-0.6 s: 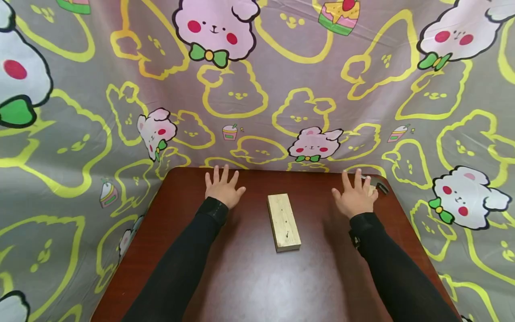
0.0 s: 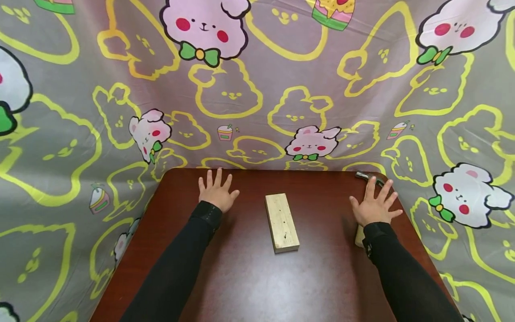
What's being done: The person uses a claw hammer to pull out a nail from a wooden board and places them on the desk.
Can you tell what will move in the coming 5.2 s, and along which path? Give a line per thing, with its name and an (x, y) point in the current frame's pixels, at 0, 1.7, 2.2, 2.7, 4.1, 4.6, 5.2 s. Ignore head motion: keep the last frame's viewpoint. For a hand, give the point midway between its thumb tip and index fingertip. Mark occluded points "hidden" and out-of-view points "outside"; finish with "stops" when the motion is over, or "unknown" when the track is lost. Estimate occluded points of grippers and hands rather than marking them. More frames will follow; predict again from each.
claw hammer with wooden handle: (364, 219) hidden hidden hidden (281, 187) (285, 186) (294, 190)

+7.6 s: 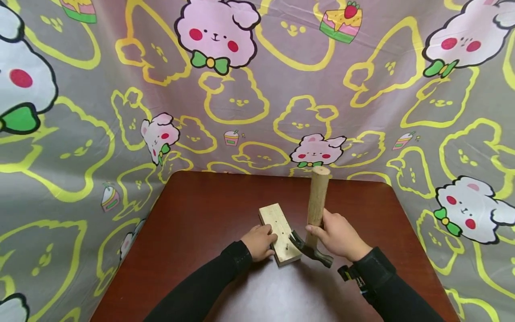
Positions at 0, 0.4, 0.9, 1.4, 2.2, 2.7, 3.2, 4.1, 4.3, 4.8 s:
claw hammer with wooden handle: (315, 213) (299, 219) (288, 216) (286, 211) (292, 213) (291, 214) (290, 216) (302, 223) (303, 224) (315, 232)
left hand: (269, 248) (267, 248) (269, 246) (269, 244) (270, 245) (274, 245) (277, 242) stops
right hand: (305, 221) (294, 229) (286, 229) (281, 221) (280, 208) (275, 188) (278, 187) (296, 197) (300, 199) (321, 211)

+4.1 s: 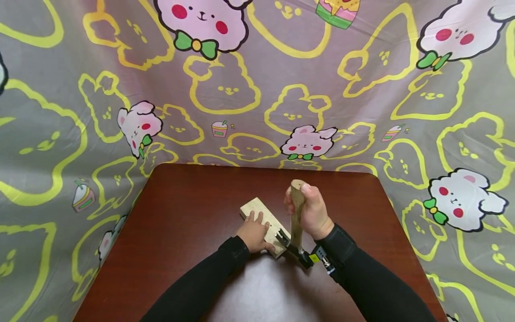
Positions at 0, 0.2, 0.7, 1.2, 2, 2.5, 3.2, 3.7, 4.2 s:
claw hammer with wooden handle: (297, 221) (299, 222) (311, 230) (321, 235) (327, 244) (323, 247) (305, 222) (293, 214) (289, 209)
right hand: (291, 193) (295, 196) (317, 208) (339, 219) (341, 230) (327, 238) (293, 204) (277, 194) (271, 190)

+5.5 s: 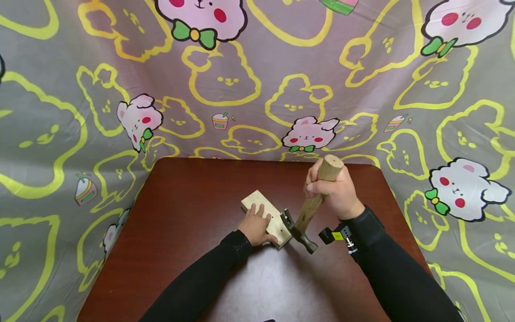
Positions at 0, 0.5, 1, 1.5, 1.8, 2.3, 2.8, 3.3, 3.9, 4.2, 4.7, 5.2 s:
claw hammer with wooden handle: (312, 202) (322, 199) (333, 199) (338, 200) (336, 201) (329, 202) (334, 204) (330, 205) (330, 206) (329, 205) (327, 204) (334, 205)
small wooden board: (267, 218) (270, 221) (274, 230) stops
thin metal nail: (285, 217) (286, 210) (289, 211) (291, 213) (288, 217) (277, 215) (245, 202) (208, 228) (169, 254) hidden hidden hidden
left hand: (270, 228) (270, 228) (279, 209) (281, 207) (280, 205) (278, 210) (242, 196) (183, 226) (160, 252) (160, 254) (160, 254) (165, 244)
right hand: (307, 184) (321, 179) (334, 179) (340, 178) (337, 178) (328, 180) (324, 184) (320, 183) (319, 184) (318, 183) (317, 184) (323, 184)

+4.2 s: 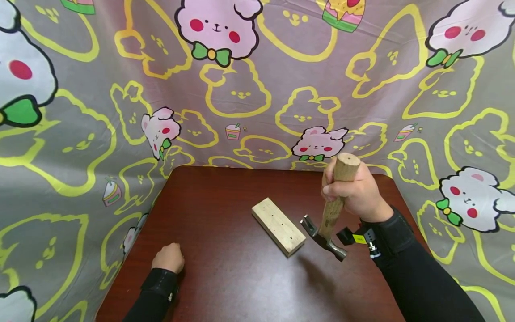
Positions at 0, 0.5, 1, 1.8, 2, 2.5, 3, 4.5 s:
claw hammer with wooden handle: (333, 207) (331, 206) (338, 206) (333, 206) (328, 206) (324, 207) (321, 207) (265, 213)
left hand: (175, 254) (175, 255) (179, 246) (263, 199) (289, 206) (308, 215) (311, 218) (259, 219)
right hand: (322, 186) (321, 186) (327, 187) (322, 185) (317, 185) (312, 186) (311, 186) (314, 160)

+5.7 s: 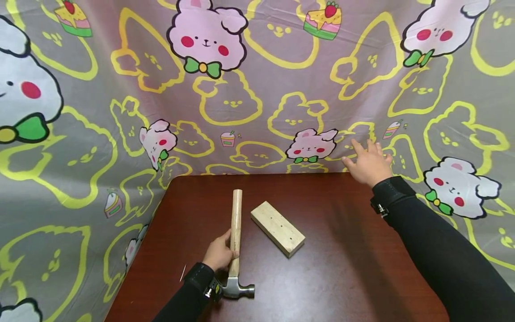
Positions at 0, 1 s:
left hand: (231, 241) (232, 254)
right hand: (343, 149) (343, 160)

